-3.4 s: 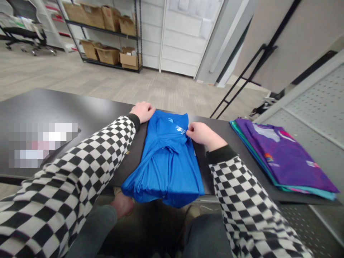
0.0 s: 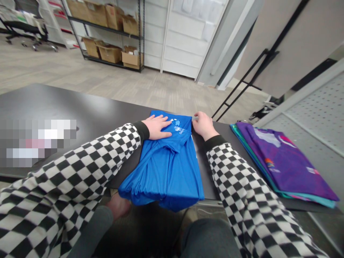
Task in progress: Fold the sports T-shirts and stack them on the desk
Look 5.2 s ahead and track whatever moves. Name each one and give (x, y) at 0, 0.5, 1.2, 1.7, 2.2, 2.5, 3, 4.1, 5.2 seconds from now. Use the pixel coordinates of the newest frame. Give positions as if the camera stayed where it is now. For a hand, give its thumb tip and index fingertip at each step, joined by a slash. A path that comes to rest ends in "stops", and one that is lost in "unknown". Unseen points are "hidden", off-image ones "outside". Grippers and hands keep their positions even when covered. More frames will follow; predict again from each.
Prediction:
blue sports T-shirt: (168, 161) (167, 160) (170, 162) (171, 165) (170, 169) (172, 176) (173, 173) (174, 163) (172, 168)
left hand: (172, 134)/(171, 121) (170, 127)/(169, 117) (136, 178)/(130, 180) (137, 202)/(135, 194) (145, 228)/(142, 235) (135, 241)/(136, 240) (146, 232)/(150, 232) (162, 176)/(165, 156) (161, 212)/(158, 203)
right hand: (195, 121)/(192, 116) (190, 119)/(187, 114) (168, 141)/(161, 137) (168, 141)/(161, 137) (168, 141)/(162, 137) (170, 137)/(167, 135) (181, 143)/(180, 142) (177, 132)/(175, 124) (187, 204)/(193, 211)

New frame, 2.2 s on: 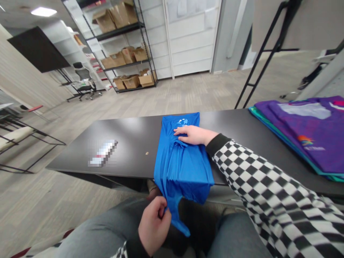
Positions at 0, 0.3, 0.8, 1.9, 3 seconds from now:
blue sports T-shirt: (183, 162) (184, 167) (184, 164) (188, 157) (187, 162)
left hand: (168, 208)/(166, 213) (158, 212)/(159, 212) (169, 211)/(171, 211) (176, 168)/(176, 152) (184, 200)/(182, 194)
right hand: (179, 139)/(173, 137) (180, 135)/(177, 135) (188, 138)/(186, 137) (187, 130)/(185, 123) (205, 192)/(212, 199)

